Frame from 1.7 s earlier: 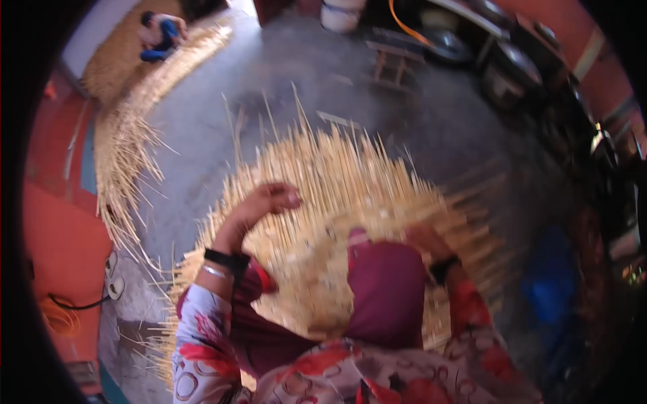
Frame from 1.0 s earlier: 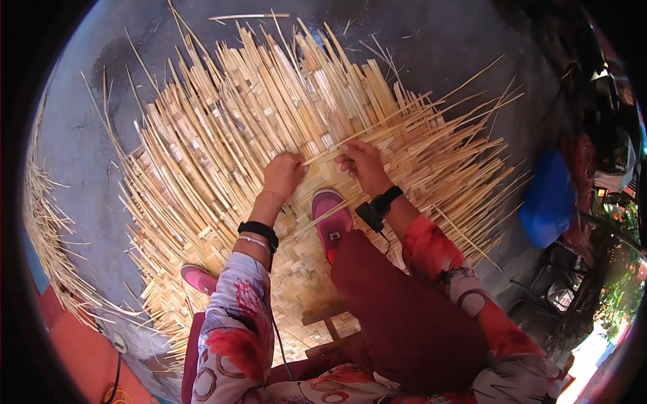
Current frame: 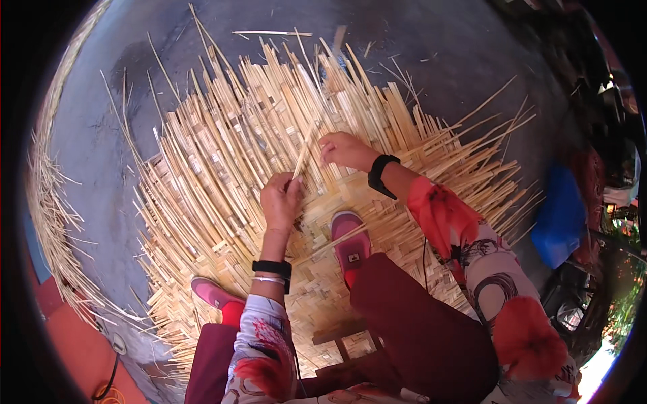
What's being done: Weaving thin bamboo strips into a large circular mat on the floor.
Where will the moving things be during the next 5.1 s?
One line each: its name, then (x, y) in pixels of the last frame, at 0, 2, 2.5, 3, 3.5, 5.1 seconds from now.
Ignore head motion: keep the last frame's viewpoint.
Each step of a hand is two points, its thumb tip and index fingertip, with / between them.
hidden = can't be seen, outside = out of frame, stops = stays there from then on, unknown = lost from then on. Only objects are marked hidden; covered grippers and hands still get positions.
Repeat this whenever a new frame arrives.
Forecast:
small wooden stool: (345, 341) hidden hidden hidden (354, 330) hidden
left hand: (297, 181)/(292, 180) (335, 228)/(325, 207) (364, 281)/(359, 268) (360, 336)/(361, 321) (379, 358)/(378, 353) (102, 368)/(85, 340)
right hand: (318, 160)/(318, 151) (425, 216)/(421, 205) (445, 248)/(439, 233) (484, 247)/(472, 245) (445, 58)/(431, 48) unknown

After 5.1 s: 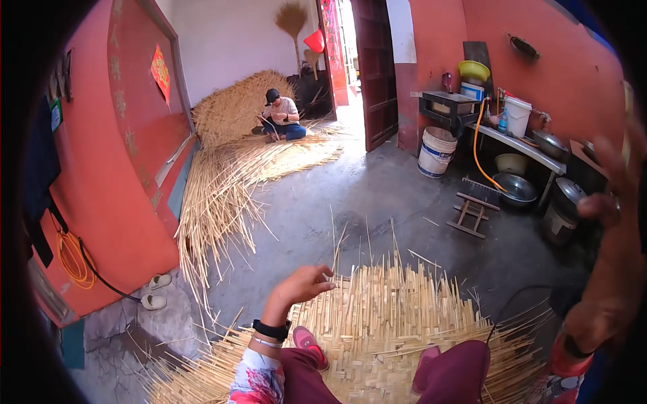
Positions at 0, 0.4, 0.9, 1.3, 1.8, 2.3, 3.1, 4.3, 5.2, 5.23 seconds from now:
left hand: (324, 287)/(321, 279) (352, 326)/(352, 311) (350, 329)/(353, 316) (349, 330)/(348, 317) (344, 329)/(347, 315) (343, 330)/(345, 316) (344, 332)/(344, 318) (346, 332)/(346, 318) (398, 329)/(398, 324) (401, 327)/(400, 323)
right hand: (551, 299)/(596, 163) (442, 353)/(448, 328) (446, 352)/(453, 332) (447, 351)/(453, 334) (446, 351)/(452, 334) (446, 350)/(452, 334) (445, 350)/(451, 333) (444, 347)/(449, 331) (464, 332)/(461, 337) (461, 333)/(457, 339)

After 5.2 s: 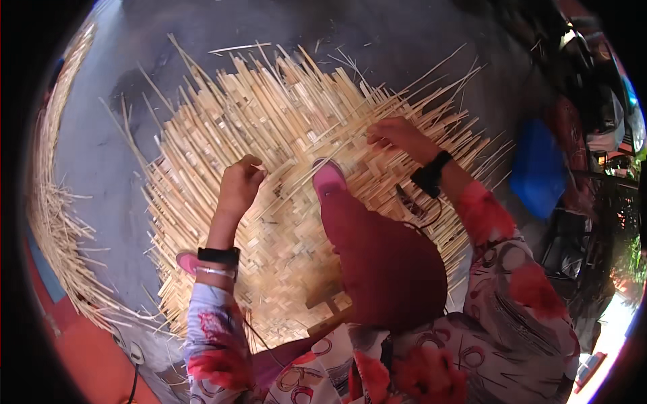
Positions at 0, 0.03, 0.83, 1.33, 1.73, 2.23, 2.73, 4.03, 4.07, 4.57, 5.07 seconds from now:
left hand: (262, 178)/(258, 169) (266, 166)/(261, 158) (316, 147)/(311, 146) (308, 144)/(303, 144) (321, 148)/(317, 146) (292, 145)/(289, 153) (298, 143)/(289, 146) (311, 144)/(313, 138) (310, 145)/(313, 139) (312, 148)/(317, 141) (310, 150)/(313, 144)
right hand: (370, 131)/(368, 137) (366, 131)/(364, 138) (345, 135)/(342, 141) (327, 149)/(326, 148) (352, 136)/(348, 141) (324, 114)/(314, 105) (312, 133)/(314, 130) (332, 125)/(325, 121) (332, 127)/(326, 122) (350, 124)/(347, 115) (344, 131)/(338, 131)

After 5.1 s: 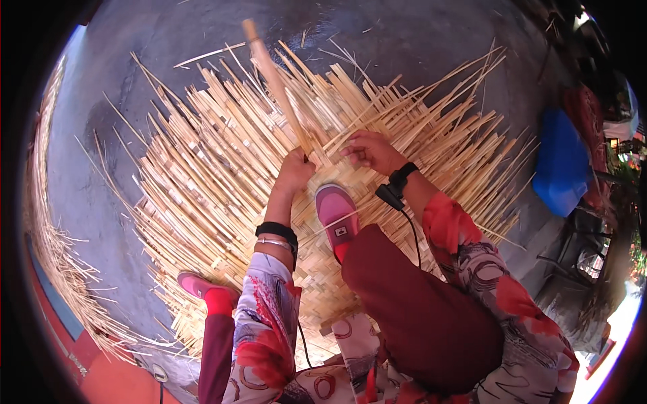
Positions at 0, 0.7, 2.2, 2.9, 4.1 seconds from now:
left hand: (310, 164)/(313, 156) (327, 166)/(322, 150) (409, 360)/(383, 360) (411, 352)/(383, 341) (412, 353)/(383, 337)
right hand: (349, 140)/(342, 139) (358, 142)/(355, 147) (505, 297)/(508, 269) (386, 355)/(386, 345) (391, 351)/(393, 350)

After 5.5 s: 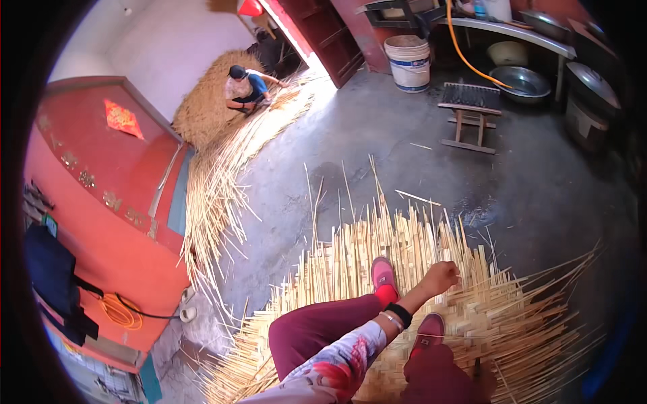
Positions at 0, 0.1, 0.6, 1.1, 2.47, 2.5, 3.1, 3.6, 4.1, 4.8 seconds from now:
dark-bladed knife: (477, 372) (477, 360) (487, 325) (453, 304) stops
wide bamboo strip: hidden hidden hidden hidden (482, 217) (474, 213) (454, 217) (439, 219) (437, 220) hidden
left hand: (448, 276)/(446, 272) (436, 261)/(434, 258) (441, 271)/(440, 267) (431, 271)/(429, 270) (438, 272)/(433, 269) (434, 269)/(429, 268) (425, 263)/(420, 266) (435, 263)/(434, 259) (437, 272)/(438, 268) (428, 293)/(429, 277)
right hand: (472, 362)/(480, 351) (466, 363)/(471, 350) (492, 324)/(487, 324) (441, 278)/(444, 280) (494, 227)/(489, 222) (487, 222)/(481, 218) (439, 262)/(445, 258) (441, 257)/(438, 259) (459, 260)/(459, 255) (469, 262)/(469, 259)

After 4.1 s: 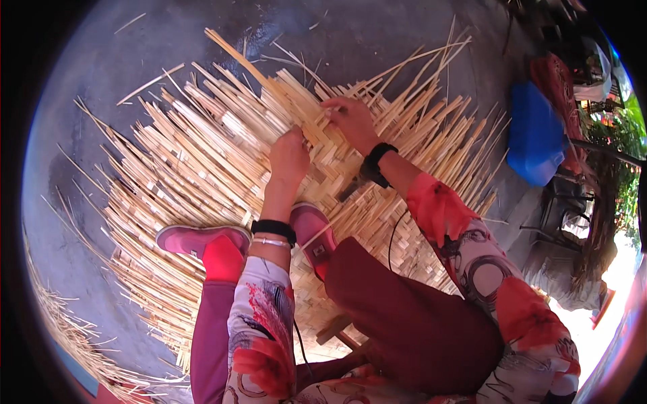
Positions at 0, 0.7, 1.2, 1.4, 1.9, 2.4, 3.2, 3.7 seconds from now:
long thin bamboo strip: hidden hidden hidden hidden (252, 391) (243, 375) (243, 361) outside
left hand: (298, 145)/(297, 139) (304, 179)/(292, 159) (272, 183)/(254, 160) (147, 327)/(117, 319) (261, 403)/(263, 401) (253, 376)/(251, 373) (247, 369)/(245, 369) outside
right hand: (322, 114)/(317, 108) (338, 109)/(334, 106) (329, 151)/(328, 133) (362, 134)/(362, 116) (445, 169)/(443, 149) (505, 182)/(506, 165) (531, 203)/(533, 191) (537, 137)/(531, 135)

